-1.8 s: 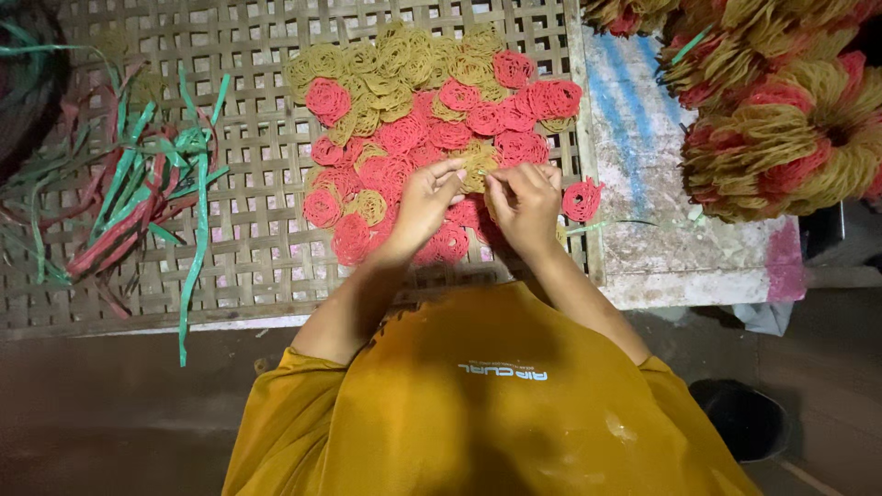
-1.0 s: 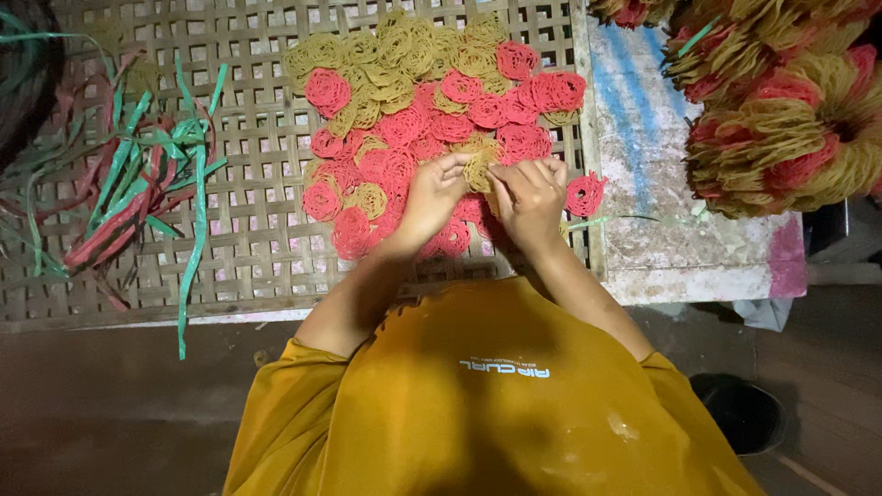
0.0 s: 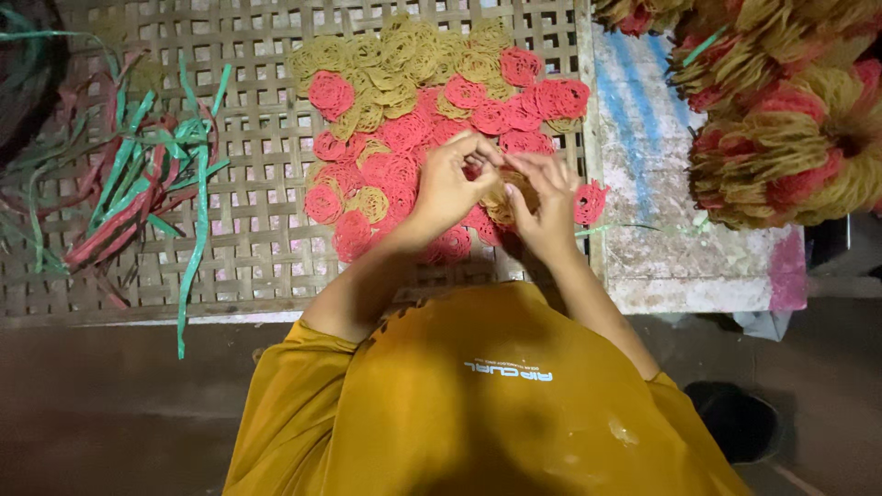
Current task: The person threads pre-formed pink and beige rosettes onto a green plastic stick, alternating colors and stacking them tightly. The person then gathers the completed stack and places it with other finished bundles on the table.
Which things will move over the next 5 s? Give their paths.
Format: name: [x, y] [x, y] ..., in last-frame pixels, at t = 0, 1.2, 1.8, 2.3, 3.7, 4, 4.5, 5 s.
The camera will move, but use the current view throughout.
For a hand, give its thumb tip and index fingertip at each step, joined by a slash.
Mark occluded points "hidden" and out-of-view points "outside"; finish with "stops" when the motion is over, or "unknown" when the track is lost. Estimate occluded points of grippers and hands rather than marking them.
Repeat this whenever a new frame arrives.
beige rosette: hidden [462, 151] [479, 162] [503, 192] hidden hidden hidden hidden
pink rosette: hidden hidden hidden hidden [472, 159] [471, 158] [486, 168] [509, 188]
left hand: [493, 173]/[496, 165] [446, 142]/[456, 131] [471, 174]/[489, 159] [492, 172]/[504, 163] [458, 161]/[464, 139] [460, 162]/[465, 137] [465, 186]/[482, 162] [511, 173]/[519, 162]
right hand: [507, 187]/[511, 164] [494, 176]/[498, 176] [494, 175]/[500, 176] [531, 170]/[531, 150] [488, 181]/[495, 181] [488, 184]/[494, 184] [491, 181]/[497, 181] [515, 182]/[518, 166]

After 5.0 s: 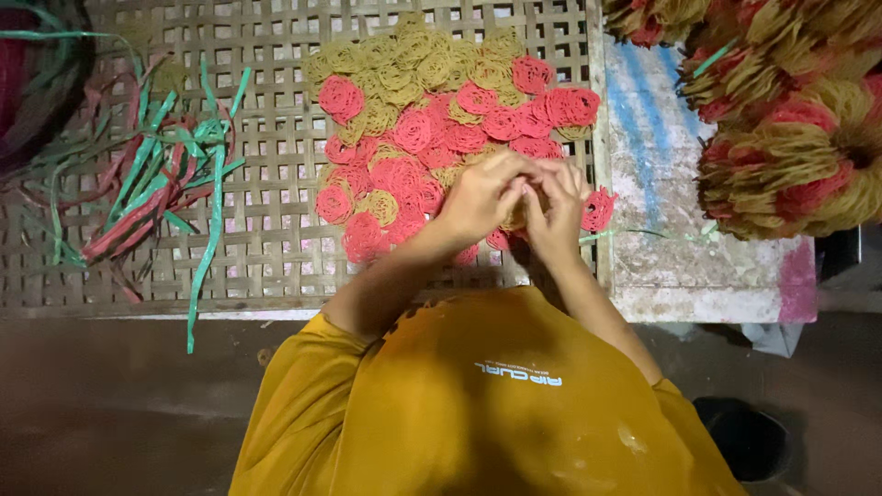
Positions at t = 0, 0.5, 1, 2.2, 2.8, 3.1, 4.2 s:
green plastic string with stacked rosettes: [537, 225] [536, 222] [532, 220] [546, 236] [552, 244] [542, 243] [539, 229]
pink rosette: hidden hidden hidden [490, 172] [487, 192] [508, 213] hidden
left hand: [520, 178]/[529, 168] [510, 166]/[516, 144] [433, 140]/[431, 93] [474, 187]/[484, 157] [482, 184]/[475, 164] [512, 188]/[505, 166] [407, 77]/[407, 65]
right hand: [524, 187]/[528, 171] [508, 185]/[512, 177] [527, 175]/[523, 170] [495, 182]/[500, 185] [498, 199]/[501, 194] [515, 204]/[518, 188] [490, 196]/[484, 192]

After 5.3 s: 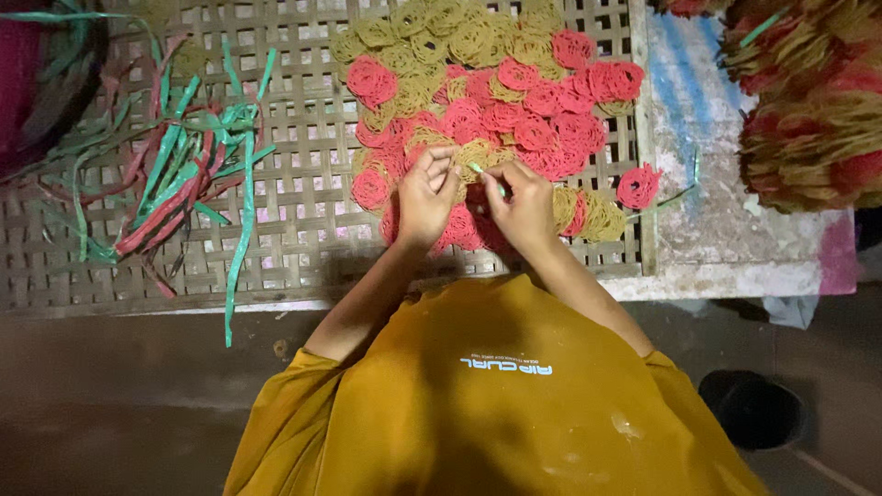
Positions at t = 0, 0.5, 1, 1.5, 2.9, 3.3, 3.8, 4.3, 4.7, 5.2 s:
beige rosette: [473, 160] [495, 165] [529, 200] [523, 203] hidden hidden hidden hidden hidden hidden
beige rosette: hidden hidden hidden [501, 165] [498, 168] [500, 169] [507, 176] [513, 198] hidden hidden
beige rosette: [426, 141] [426, 141] [426, 141] [426, 141] [426, 141] [426, 141] [426, 141] [426, 141] [436, 152] [468, 169]
left hand: [458, 169]/[457, 152] [476, 182]/[477, 166] [510, 187]/[524, 181] [494, 176]/[509, 156] [481, 166]/[491, 156] [492, 183]/[498, 164] [494, 174]/[498, 168] [486, 166]/[492, 142] [446, 162]/[447, 149] [459, 174]/[478, 151]
right hand: [486, 175]/[491, 174] [490, 176]/[495, 175] [571, 178]/[559, 162] [546, 182]/[544, 173] [510, 176]/[512, 171] [514, 177]/[513, 170] [527, 176]/[531, 180] [512, 162]/[507, 161] [497, 178]/[498, 172] [490, 176]/[495, 173]

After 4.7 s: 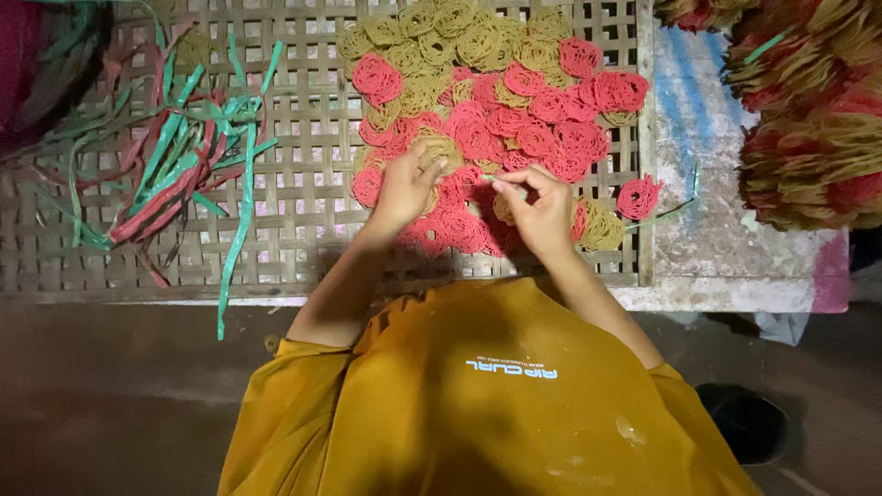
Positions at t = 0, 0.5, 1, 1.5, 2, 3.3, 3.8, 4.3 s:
beige rosette: [438, 154] [470, 173] [482, 174] [502, 184] [513, 202] hidden hidden hidden
beige rosette: [411, 191] [411, 191] [411, 191] [415, 193] [419, 195] [468, 175] [475, 177] [479, 180]
left hand: [448, 165]/[449, 152] [460, 178]/[481, 156] [471, 182]/[489, 156] [485, 178]/[501, 167] [420, 199]/[435, 166] [455, 170]/[469, 145] [465, 174]/[477, 147] [467, 178]/[479, 151]
right hand: [499, 184]/[500, 177] [491, 181]/[496, 178] [493, 183]/[498, 177] [530, 171]/[522, 155] [520, 179]/[511, 176] [477, 187]/[480, 181] [484, 182]/[485, 176] [488, 186]/[490, 181]

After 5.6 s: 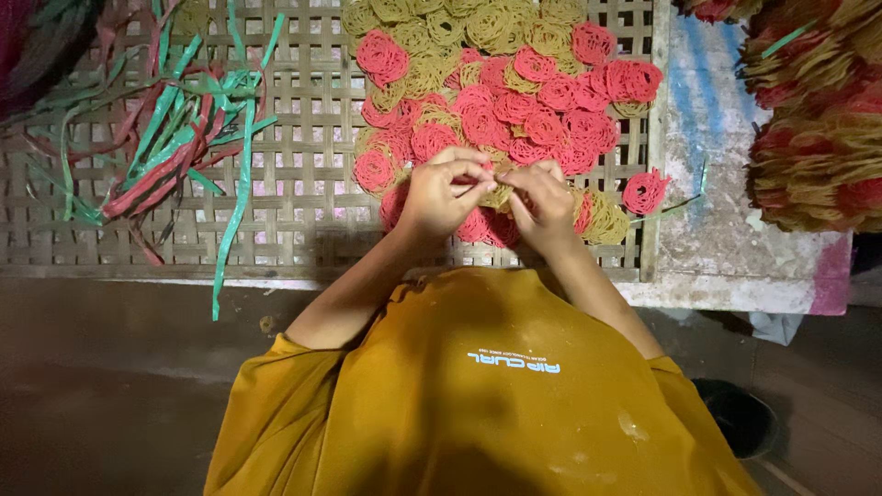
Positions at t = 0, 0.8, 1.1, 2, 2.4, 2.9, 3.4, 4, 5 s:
beige rosette: hidden hidden hidden hidden hidden hidden [444, 48] [492, 153] [510, 190]
left hand: [490, 185]/[490, 181] [487, 180]/[486, 176] [486, 174]/[486, 171] [471, 179]/[479, 160] [482, 180]/[485, 175] [457, 80]/[455, 69] [430, 42]/[434, 42] [481, 170]/[479, 163] [511, 168]/[513, 150]
right hand: [509, 187]/[507, 179] [516, 188]/[510, 182] [526, 198]/[518, 172] [506, 177]/[509, 183] [500, 181]/[502, 181] [501, 182]/[503, 181] [509, 167]/[509, 166] [505, 160]/[508, 160] [524, 170]/[527, 145]

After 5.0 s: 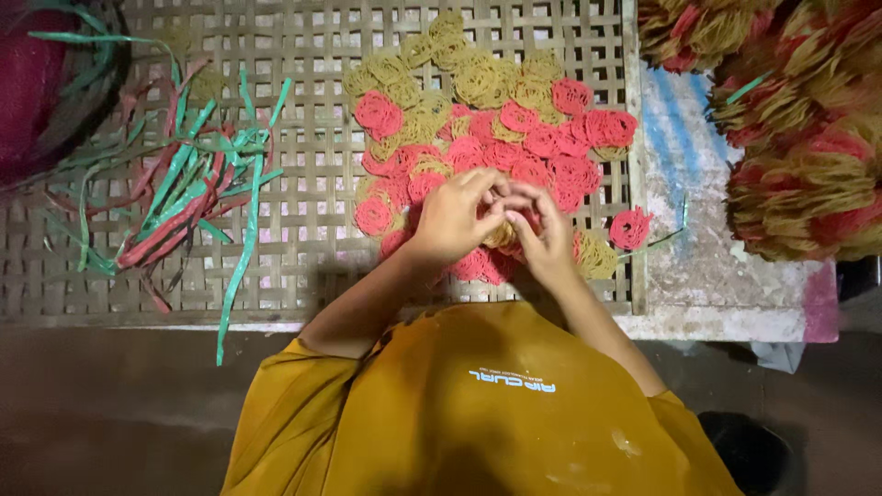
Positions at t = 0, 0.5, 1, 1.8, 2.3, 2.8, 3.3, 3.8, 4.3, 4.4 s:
green plastic string with stacked rosettes: [560, 248] [552, 240] [560, 245] [556, 243] [549, 233] [549, 236] [556, 239] [554, 240] [558, 247] [557, 247]
beige rosette: hidden hidden [480, 162] [502, 220] [501, 212] hidden hidden hidden hidden hidden
beige rosette: hidden hidden hidden hidden hidden [455, 135] [473, 151] stops
beige rosette: hidden hidden hidden hidden hidden hidden hidden [447, 126] [464, 183] [466, 185]
left hand: [502, 210]/[502, 194] [446, 134]/[434, 93] [463, 161]/[479, 164] [505, 189]/[509, 178] [481, 91]/[501, 43] [436, 123]/[445, 105] [468, 151]/[467, 132] [449, 124]/[453, 104] [456, 195]/[457, 171] [457, 198]/[458, 174]
right hand: [514, 211]/[516, 188] [519, 199]/[516, 196] [504, 186]/[507, 182] [524, 201]/[529, 180] [519, 192]/[515, 191] [505, 195]/[504, 190] [510, 199]/[509, 197] [502, 196]/[502, 197] [491, 202]/[494, 199] [490, 203]/[493, 201]

